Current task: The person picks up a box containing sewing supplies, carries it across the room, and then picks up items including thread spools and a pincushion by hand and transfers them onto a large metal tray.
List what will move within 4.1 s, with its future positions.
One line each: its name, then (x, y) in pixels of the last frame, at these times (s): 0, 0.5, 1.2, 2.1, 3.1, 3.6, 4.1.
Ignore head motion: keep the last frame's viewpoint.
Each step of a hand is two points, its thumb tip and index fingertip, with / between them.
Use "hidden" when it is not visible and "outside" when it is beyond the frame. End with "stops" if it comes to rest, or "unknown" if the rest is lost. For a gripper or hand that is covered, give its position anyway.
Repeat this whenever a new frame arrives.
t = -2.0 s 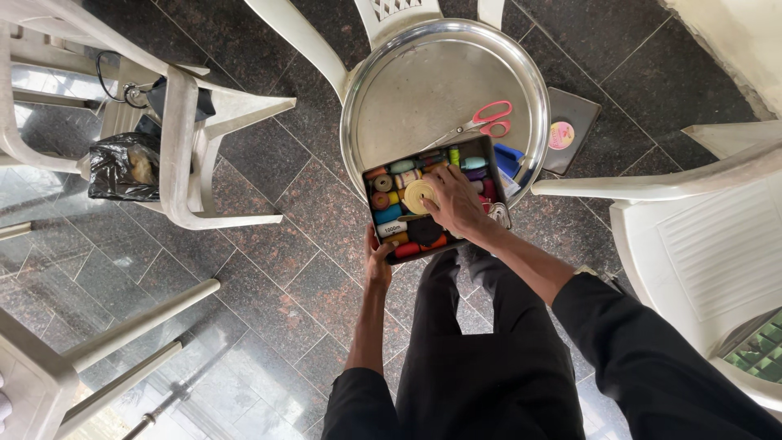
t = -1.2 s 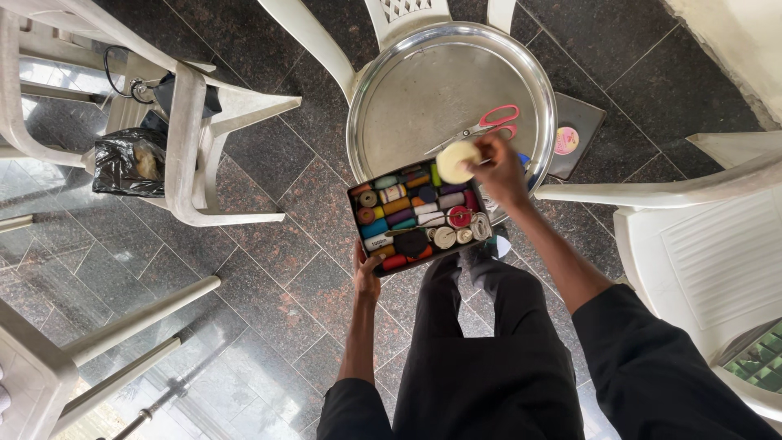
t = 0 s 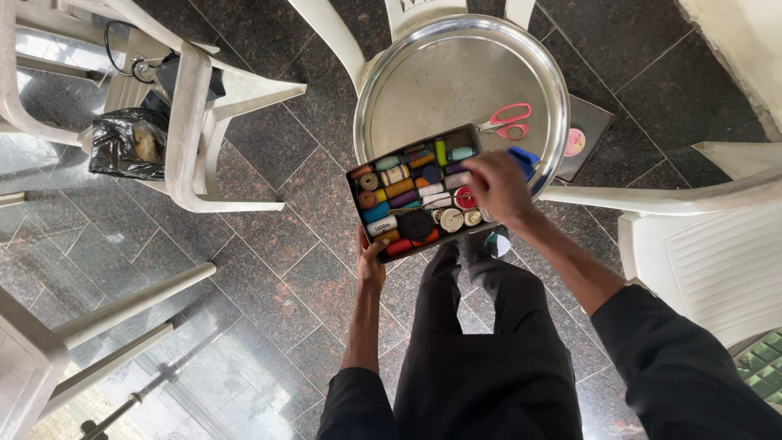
dark rectangular sewing box: (422, 193) (427, 192) (419, 195) (393, 184) (410, 180) (424, 180) (421, 181)
small grey-white elastic bundle: (437, 200) (438, 202) (480, 197) (498, 190) hidden hidden hidden
red round pincushion: (464, 198) (464, 199) (464, 200) (436, 179) (456, 181) (469, 185) (470, 185)
oval coil of white elastic: hidden hidden hidden (461, 183) (480, 188) (495, 193) (493, 193)
round white tape roll: (451, 220) (452, 221) (450, 221) (426, 204) (442, 206) (454, 209) (455, 208)
bunch of purple, grey and mint spools: (459, 165) (465, 164) (458, 167) (423, 150) (445, 148) (462, 151) (464, 152)
bunch of mustard and dark spools: (402, 187) (405, 186) (400, 190) (371, 183) (388, 178) (401, 176) (403, 175)
bunch of blue, white and brown spools: (376, 214) (380, 213) (375, 218) (352, 216) (366, 209) (376, 205) (379, 203)
bunch of white thread spools: (430, 191) (433, 196) (436, 203) (408, 189) (426, 188) (439, 188) (440, 189)
black ribbon roll: (415, 225) (419, 225) (415, 227) (392, 218) (406, 215) (417, 215) (419, 214)
left hand: (385, 244)/(373, 214) (388, 245)/(374, 212) (384, 250)/(370, 217) (367, 242)/(354, 220) (378, 237)/(365, 213) (387, 236)/(371, 207) (388, 235)/(371, 203)
right hand: (465, 178)/(468, 168) (449, 201)/(444, 197) (472, 199)/(470, 192) (516, 190)/(517, 182) (478, 199)/(475, 190) (477, 193)/(477, 181) (491, 176)/(498, 161)

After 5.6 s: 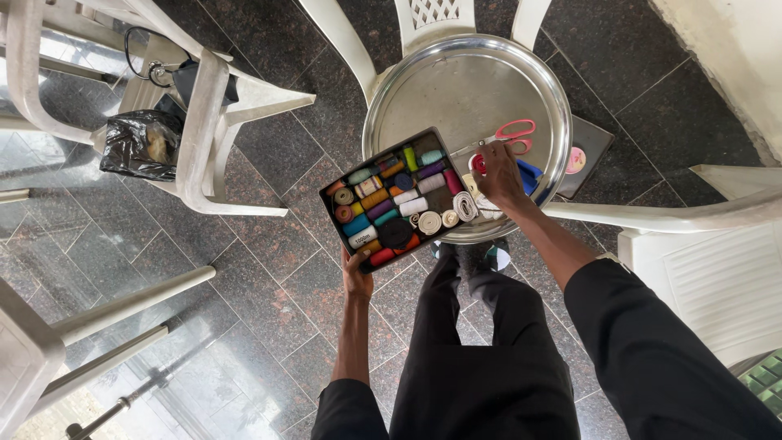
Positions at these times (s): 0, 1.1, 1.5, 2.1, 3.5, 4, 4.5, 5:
dark rectangular sewing box: (400, 200) (412, 200) (414, 208) (385, 193) (408, 188) (391, 181) (390, 172) (399, 171)
red round pincushion: (479, 164) (467, 121) (462, 100) stops
oval coil of white elastic: (466, 207) hidden hidden (480, 191) hidden (481, 179) stops
round white tape roll: (429, 222) (442, 223) (444, 231) (416, 211) (433, 208) (482, 133) (459, 129) hidden
bunch of purple, grey and mint spools: (430, 170) (447, 171) (450, 180) (414, 160) (438, 156) (419, 147) (417, 138) (426, 137)
bunch of mustard and dark spools: (378, 197) (392, 193) (395, 202) (365, 191) (387, 186) (370, 178) (371, 173) (377, 171)
bunch of blue, white and brown spools: (357, 226) (369, 220) (372, 229) (347, 220) (367, 214) (353, 209) (354, 203) (359, 201)
bunch of white thread spools: (413, 207) (427, 205) (429, 214) (400, 198) (420, 194) (405, 183) (406, 177) (413, 176)
black ribbon roll: (395, 232) (407, 229) (409, 237) (385, 224) (406, 219) (390, 211) (392, 204) (397, 203)
left hand: (367, 255)/(353, 226) (378, 251)/(364, 222) (380, 256)/(368, 229) (358, 246)/(344, 220) (379, 241)/(364, 217) (364, 233)/(352, 212) (365, 229)/(349, 205) (372, 227)/(355, 202)
right hand: (475, 172)/(478, 152) (475, 211)/(469, 195) (476, 222)/(467, 199) (481, 197)/(488, 178) (431, 219)/(430, 194) (471, 143)/(485, 121) (458, 139)/(455, 117) (466, 142)/(459, 132)

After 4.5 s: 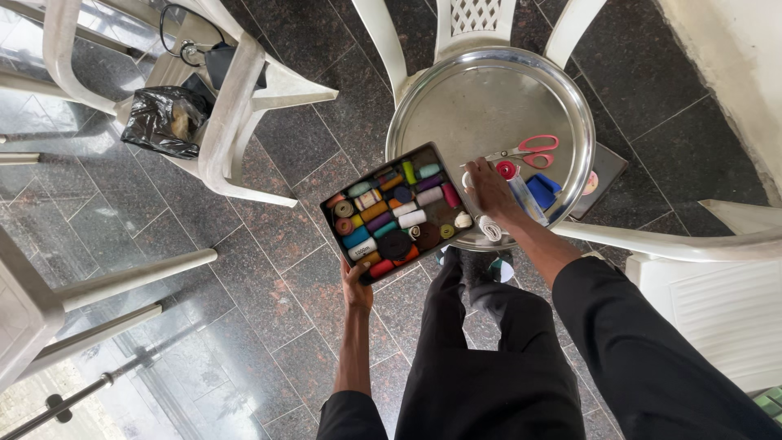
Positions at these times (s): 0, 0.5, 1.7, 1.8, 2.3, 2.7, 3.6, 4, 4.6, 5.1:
dark rectangular sewing box: (397, 213) (405, 212) (422, 215) (425, 216) (429, 225) (428, 226) (446, 225) (452, 227) (457, 232) (450, 230)
bunch of purple, grey and mint spools: (429, 183) (428, 179) (445, 186) (436, 183) (464, 195) (526, 185) (522, 160) stops
bunch of mustard and dark spools: (378, 210) (384, 209) (401, 206) (403, 206) (411, 215) (411, 215) (426, 213) (431, 214) (444, 218) (454, 215)
bunch of blue, white and brown spools: (357, 238) (362, 237) (375, 230) (377, 229) (383, 236) (382, 236) (397, 233) (403, 232) (409, 232) (401, 233)
bunch of white thread spools: (412, 219) (419, 219) (434, 221) (436, 221) (442, 232) (441, 233) (455, 233) (459, 241) (465, 250) (469, 259)
black ribbon roll: (395, 244) (400, 244) (413, 242) (414, 243) (419, 251) (418, 252) (432, 250) stops
left hand: (366, 267)/(351, 239) (372, 266)/(358, 237) (382, 261)/(371, 232) (383, 260)/(373, 231) (387, 266)/(378, 236) (386, 267)/(379, 238) (400, 264)/(392, 235) stops
right hand: (468, 189)/(468, 168) (473, 193)/(467, 182) (452, 204)/(452, 173) (457, 216)/(450, 180) (465, 224)/(454, 205) (511, 211)/(520, 191) (454, 210)/(469, 179) (427, 229)/(446, 185) (427, 230)/(445, 200) (445, 225)/(458, 206)

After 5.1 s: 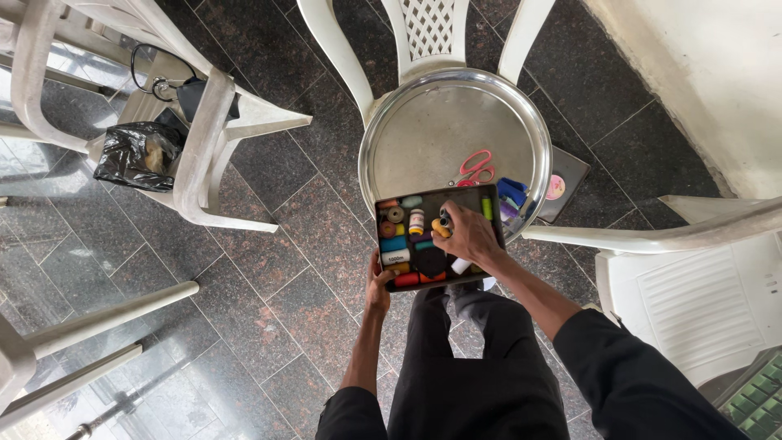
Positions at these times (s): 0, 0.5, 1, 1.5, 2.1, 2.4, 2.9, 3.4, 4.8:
dark rectangular sewing box: (440, 237) (406, 228) (426, 225) (427, 225) (454, 222) (459, 225) (468, 245) (471, 254) (443, 257)
bunch of mustard and dark spools: (442, 225) (506, 194) (502, 199) hidden hidden hidden hidden hidden (577, 210)
bunch of blue, white and brown spools: (392, 244) (362, 245) (380, 241) (381, 241) (402, 232) (405, 231) (414, 248) (421, 255) (423, 264)
bunch of white thread spools: (461, 264) (438, 246) (447, 236) (449, 233) hidden hidden hidden (489, 269) hidden
black ribbon roll: (429, 260) (401, 252) (419, 249) (422, 251) hidden hidden hidden hidden hidden
teal thread spool: (424, 244) (396, 238) (413, 234) (415, 235) hidden hidden hidden hidden hidden
left hand: (394, 276)/(387, 247) (369, 273)/(359, 248) (386, 270)/(376, 241) (388, 270)/(376, 242) (403, 264)/(396, 234) (405, 264)/(401, 233) (413, 282)/(411, 247) (415, 290)/(412, 255) (396, 293)/(388, 261)
right hand: (434, 235)/(445, 215) (487, 202)/(504, 189) (493, 212)/(491, 191) (498, 196)/(499, 182) (400, 238)/(395, 197) (400, 239)/(400, 201) (421, 272)/(412, 228) (424, 279)/(417, 238) (423, 277)/(419, 249)

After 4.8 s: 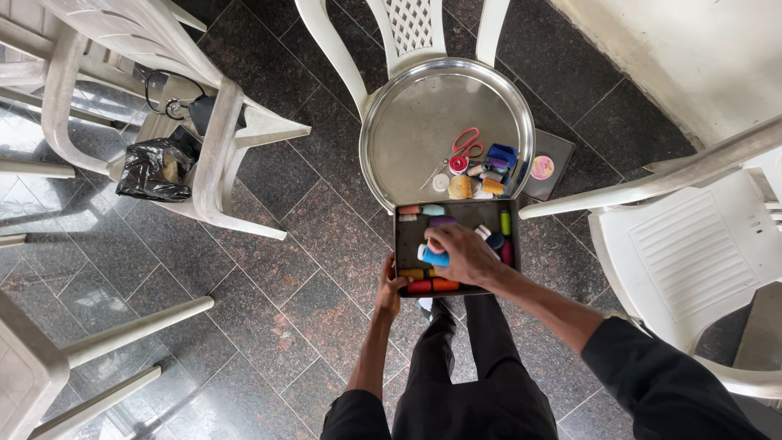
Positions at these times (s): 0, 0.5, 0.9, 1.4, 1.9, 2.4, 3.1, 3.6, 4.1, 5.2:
dark rectangular sewing box: (456, 248) (415, 244) (414, 242) (425, 239) (419, 235) (428, 227) (429, 248) (422, 246) (405, 234) (425, 234)
bunch of blue, white and brown spools: (434, 254) (497, 169) (484, 204) hidden hidden hidden hidden hidden hidden hidden
bunch of white thread spools: hidden (438, 253) (439, 253) (449, 249) (443, 246) (450, 241) (441, 255) (446, 247) (502, 189) hidden
black ribbon roll: hidden (413, 258) (414, 259) (424, 255) (418, 251) (428, 244) (417, 254) (412, 253) (395, 242) (413, 241)
teal thread spool: hidden (410, 230) (408, 226) (417, 221) (412, 217) (421, 210) (427, 235) (422, 233) (402, 218) (422, 217)
left hand: (409, 285)/(401, 253) (373, 284)/(366, 254) (375, 287)/(365, 257) (384, 282)/(374, 250) (379, 281)/(369, 252) (388, 274)/(372, 240) (386, 290)/(377, 257) (382, 288)/(375, 262) (367, 279)/(356, 252) (384, 281)/(372, 250)
right hand: (434, 268)/(429, 239) (491, 179)/(500, 154) (486, 216)/(485, 192) (477, 215)/(478, 185) (474, 224)/(470, 195) (446, 260)/(441, 201) (446, 270)/(434, 244) (448, 263)/(443, 237) (499, 195)/(509, 177) (491, 182)/(499, 165)

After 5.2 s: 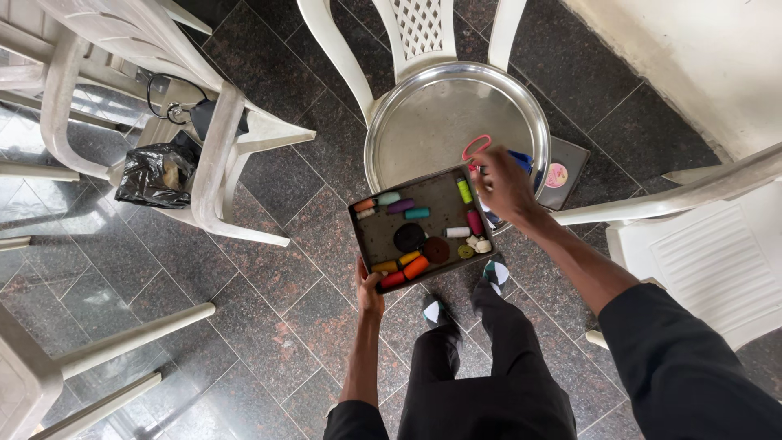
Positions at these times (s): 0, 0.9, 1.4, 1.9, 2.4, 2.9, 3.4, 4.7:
dark rectangular sewing box: (420, 229) (434, 216) (434, 206) (436, 228) (435, 265) (423, 258) (424, 254) (438, 258)
black ribbon roll: (409, 237) (416, 231) (414, 235) (412, 248) (415, 269) (464, 211) (549, 193) (523, 218)
teal thread spool: (417, 213) hidden hidden hidden hidden hidden (456, 242) (470, 247)
left hand: (383, 278)/(370, 249) (385, 260)/(379, 228) (382, 247)/(378, 220) (385, 268)/(382, 237) (389, 301)/(385, 274) (380, 297)/(374, 270) (380, 297)/(369, 263) (394, 305)/(386, 272)
right hand: (478, 170)/(484, 153) (407, 234)/(399, 200) (413, 259)/(400, 218) (412, 267)/(399, 232) (419, 284)/(407, 256) (454, 222)/(459, 196) (535, 198)/(556, 183) (512, 208)/(529, 187)

